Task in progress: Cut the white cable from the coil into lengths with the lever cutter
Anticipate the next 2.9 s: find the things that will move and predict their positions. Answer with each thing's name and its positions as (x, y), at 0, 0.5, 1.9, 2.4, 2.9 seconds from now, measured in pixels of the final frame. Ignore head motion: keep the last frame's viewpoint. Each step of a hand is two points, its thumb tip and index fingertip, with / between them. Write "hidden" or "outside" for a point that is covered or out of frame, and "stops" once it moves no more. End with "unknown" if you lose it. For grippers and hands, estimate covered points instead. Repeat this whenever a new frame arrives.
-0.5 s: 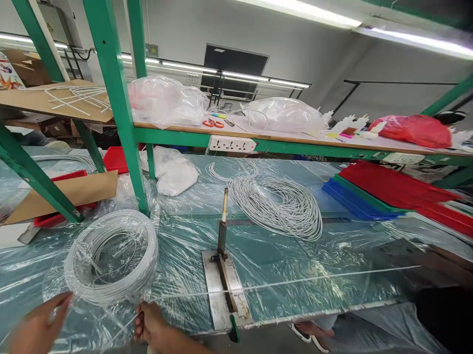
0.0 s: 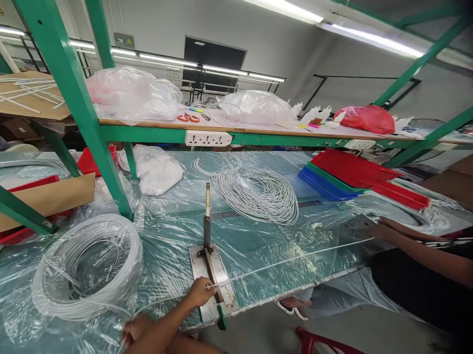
cutter lever with wooden handle: (208, 214) (208, 214) (232, 292) (229, 270) (226, 243)
white cable strand from coil: (210, 287) (210, 282) (210, 283) (208, 284) (206, 275)
left hand: (215, 288)/(215, 291) (211, 281)/(210, 291) (209, 280)/(209, 292) (208, 283)/(209, 290) (209, 273)/(209, 283)

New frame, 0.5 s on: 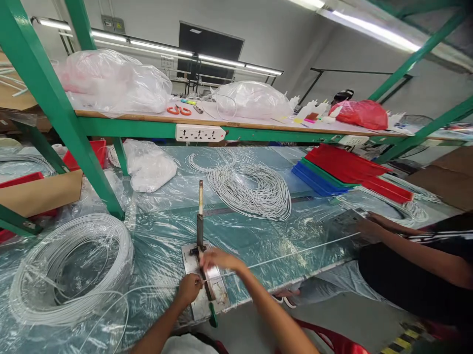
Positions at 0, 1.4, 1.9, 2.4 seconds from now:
cutter lever with wooden handle: (200, 212) (224, 290) (221, 269) (217, 244)
right hand: (220, 230)/(207, 235) (229, 318)/(225, 316) unknown

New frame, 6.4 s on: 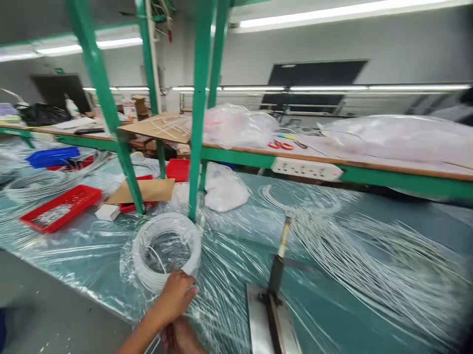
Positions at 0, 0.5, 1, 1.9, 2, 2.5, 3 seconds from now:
cutter lever with wooden handle: (281, 254) (281, 254) (281, 254) (318, 315) (323, 330) outside hidden
white cable strand from coil: (174, 310) (281, 350) (271, 336) (275, 336) (275, 337) (275, 335) (274, 327)
left hand: (195, 287)/(196, 287) (284, 350)/outside (283, 335)/(272, 344) (276, 334)/(272, 349) (275, 334)/(272, 349) (274, 333)/(272, 348) (272, 326)/(273, 339)

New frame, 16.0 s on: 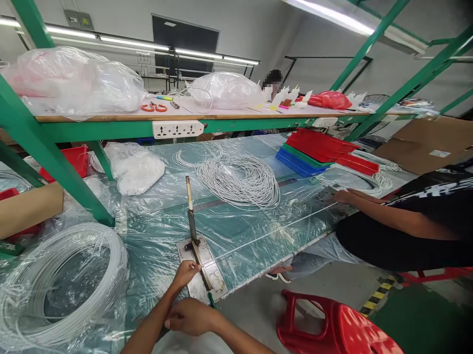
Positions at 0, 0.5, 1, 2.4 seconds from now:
cutter lever with wooden handle: (191, 207) (191, 207) (192, 209) (222, 287)
white cable strand from coil: (198, 267) (198, 271) (198, 271) (184, 267)
left hand: (200, 266)/(197, 271) (199, 270)/(196, 275) (199, 270)/(196, 277) (186, 264)/(184, 271)
right hand: (168, 326)/(168, 332) (194, 208)/(191, 211) (196, 183)/(187, 196) (224, 313)/(220, 302)

